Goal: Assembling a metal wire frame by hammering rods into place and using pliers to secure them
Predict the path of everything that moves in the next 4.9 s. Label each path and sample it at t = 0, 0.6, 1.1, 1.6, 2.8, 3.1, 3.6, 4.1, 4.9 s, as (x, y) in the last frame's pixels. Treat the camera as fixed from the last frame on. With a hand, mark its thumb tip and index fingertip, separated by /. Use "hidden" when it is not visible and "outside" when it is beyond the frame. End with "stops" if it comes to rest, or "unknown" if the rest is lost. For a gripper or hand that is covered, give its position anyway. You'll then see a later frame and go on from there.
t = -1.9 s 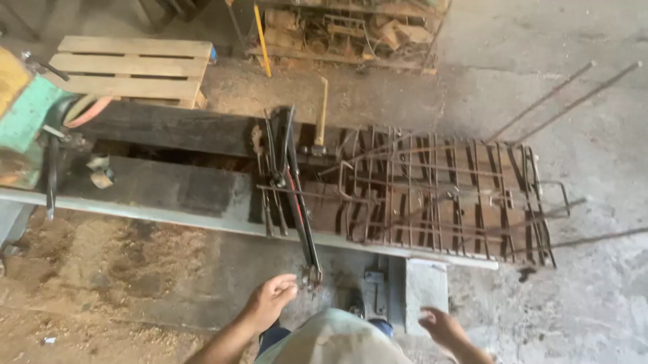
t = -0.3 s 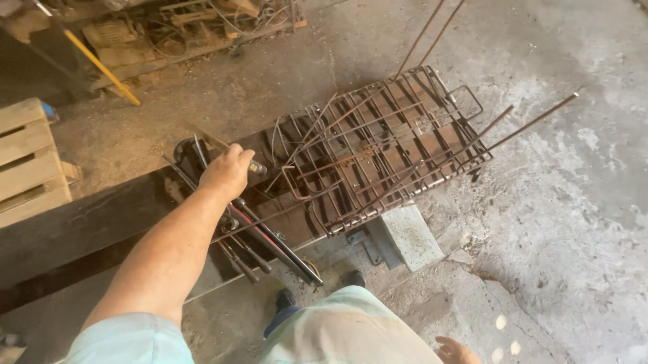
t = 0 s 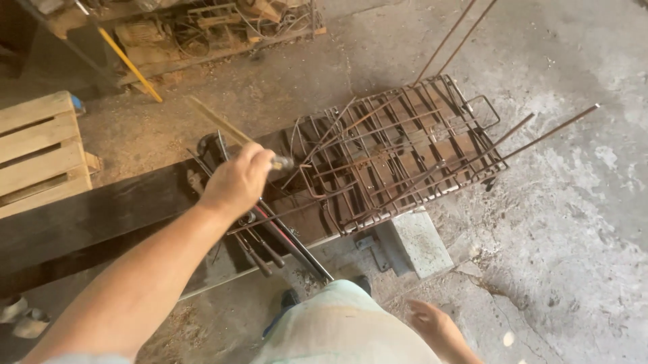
ball-peen hammer with wooden handle: (243, 140) (242, 322) (309, 302) (325, 260) (328, 262) (324, 263) (327, 264) (327, 262) (323, 269)
left hand: (275, 165)/(270, 170) (316, 308)/(306, 296) (326, 302)/(315, 303) (332, 263)/(324, 256) (336, 266)/(328, 252) (332, 264)/(323, 247) (335, 267)/(326, 253) (335, 262)/(326, 258) (332, 269)/(321, 267)
right hand: (408, 318)/(407, 303) (312, 320)/(324, 312) (371, 272)/(366, 260) (377, 221)/(373, 206) (385, 215)/(373, 209) (383, 216)/(378, 214) (385, 217)/(379, 214) (384, 213)/(373, 209) (383, 213)/(373, 209)

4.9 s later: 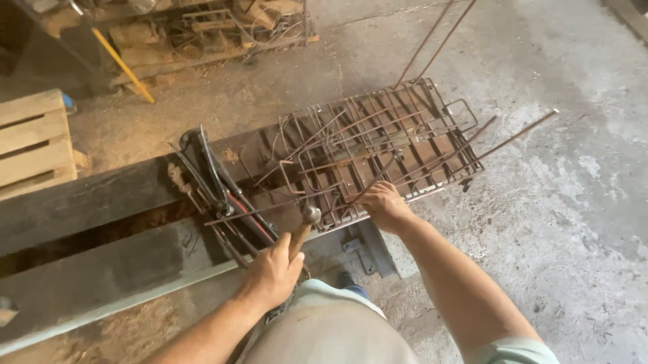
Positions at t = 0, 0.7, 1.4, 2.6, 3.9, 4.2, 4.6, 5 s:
ball-peen hammer with wooden handle: (290, 251) (270, 294) (364, 253) (361, 283) (364, 248) (364, 249) (356, 266) (357, 289)
rusty wire grill frame with legs: (379, 154) (380, 150) (400, 145) (403, 142) (397, 145) (396, 146) (395, 143) (402, 140)
left hand: (302, 255)/(292, 253) (282, 305)/(267, 312) (377, 252)/(368, 260) (378, 286)/(363, 287) (376, 247)/(370, 255) (376, 249)/(368, 262) (369, 272)/(366, 280) (374, 291)/(356, 295)
right hand: (358, 204)/(349, 200) (361, 200)/(351, 195) (370, 198)/(376, 204) (416, 239)/(406, 234) (373, 208)/(366, 195) (374, 210)/(363, 193) (381, 197)/(375, 184) (473, 167)/(450, 174)

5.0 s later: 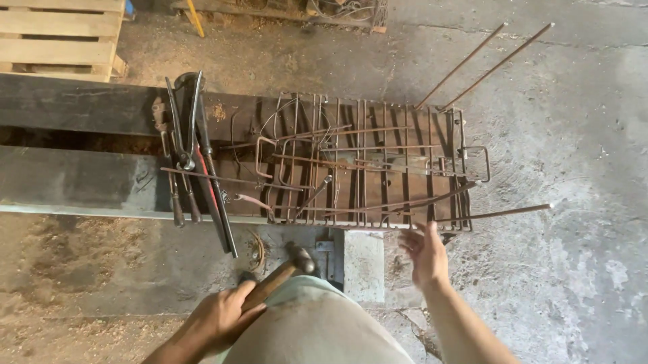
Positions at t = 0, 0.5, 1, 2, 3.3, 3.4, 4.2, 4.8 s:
ball-peen hammer with wooden handle: (255, 294) (284, 275) (304, 265) (408, 346) (413, 290) (418, 288) (416, 301) (417, 292)
rusty wire grill frame with legs: (370, 162) (370, 162) (370, 162) (370, 162) (391, 161) stops
left hand: (268, 304)/(254, 299) (283, 285)/(286, 265) (301, 276)/(310, 255) (353, 254)/(372, 222) (380, 209)/(373, 214) (379, 208)/(373, 214) (373, 207)/(372, 211) (375, 206)/(375, 208)
right hand: (434, 224)/(412, 221) (420, 205)/(413, 204) (431, 214)/(432, 206) (400, 337)/(402, 316) (410, 271)/(403, 271) (414, 271)/(406, 272) (409, 285)/(407, 289) (409, 282)/(411, 273)

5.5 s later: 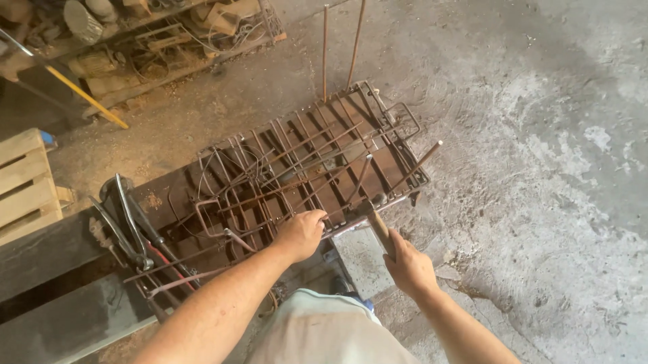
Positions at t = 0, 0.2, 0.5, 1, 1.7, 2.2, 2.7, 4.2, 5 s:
ball-peen hammer with wooden handle: (389, 244) (390, 238) (381, 227) (383, 250) (367, 222) (361, 220) (367, 222) (376, 220) (365, 224)
rusty wire grill frame with legs: (309, 174) (308, 174) (307, 174) (296, 174) (289, 178) (289, 176) (290, 177) (293, 179) (286, 177)
left hand: (321, 225)/(326, 217) (322, 224)/(326, 215) (321, 225)/(327, 217) (319, 221)/(323, 233) (326, 237)/(338, 224) (327, 231)/(337, 210) (322, 227)/(338, 206) (337, 234)/(344, 217) (314, 228)/(327, 203)
right hand: (383, 257)/(387, 232) (382, 250)/(385, 222) (381, 241)/(377, 220) (376, 255)/(380, 258) (359, 237)/(367, 221) (350, 232)/(364, 215) (364, 239)/(367, 221) (374, 236)/(378, 228) (378, 268)/(382, 265)

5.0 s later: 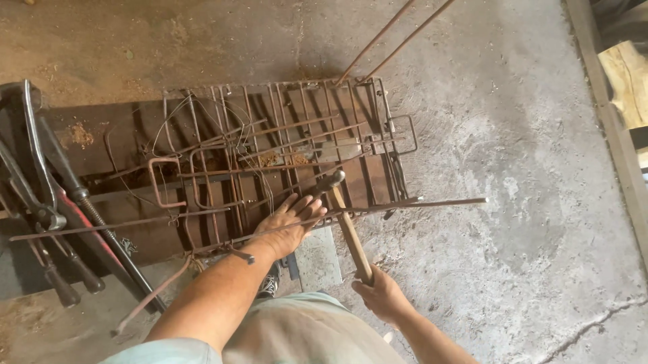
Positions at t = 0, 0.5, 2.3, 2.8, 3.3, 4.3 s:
ball-peen hammer with wooden handle: (349, 235) (350, 230) (351, 225) (357, 250) (369, 262) (362, 259)
rusty wire grill frame with legs: (283, 164) (284, 163) (284, 162) (291, 188) (286, 166) (276, 172)
left hand: (296, 227)/(314, 202) (301, 231)/(325, 210) (295, 225)/(311, 205) (298, 227)/(296, 231) (296, 230)/(325, 209) (259, 282)/(287, 263)
right hand: (354, 285)/(356, 281) (352, 276)/(356, 276) (363, 272)/(366, 274) (372, 275)/(377, 274) (375, 308)/(381, 312) (356, 302)/(354, 299)

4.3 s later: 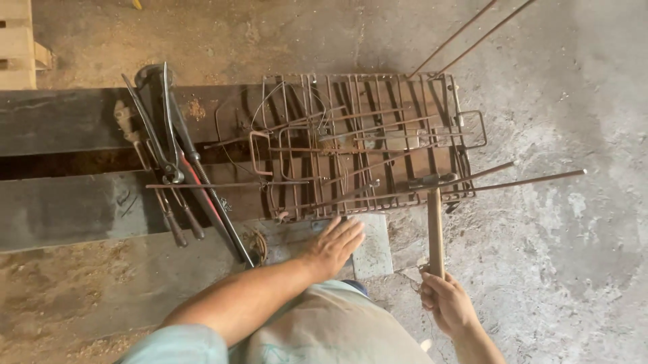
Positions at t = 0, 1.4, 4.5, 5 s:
ball-peen hammer with wooden handle: (435, 238) (449, 247) (61, 182) (61, 182)
straight rusty metal rod: (225, 185) (225, 185) (72, 208) outside
left hand: (337, 248)/(365, 233) (270, 290)/(278, 279) (57, 242)/(63, 241) outside
right hand: (427, 277)/(424, 275) (423, 308)/(421, 307) unknown

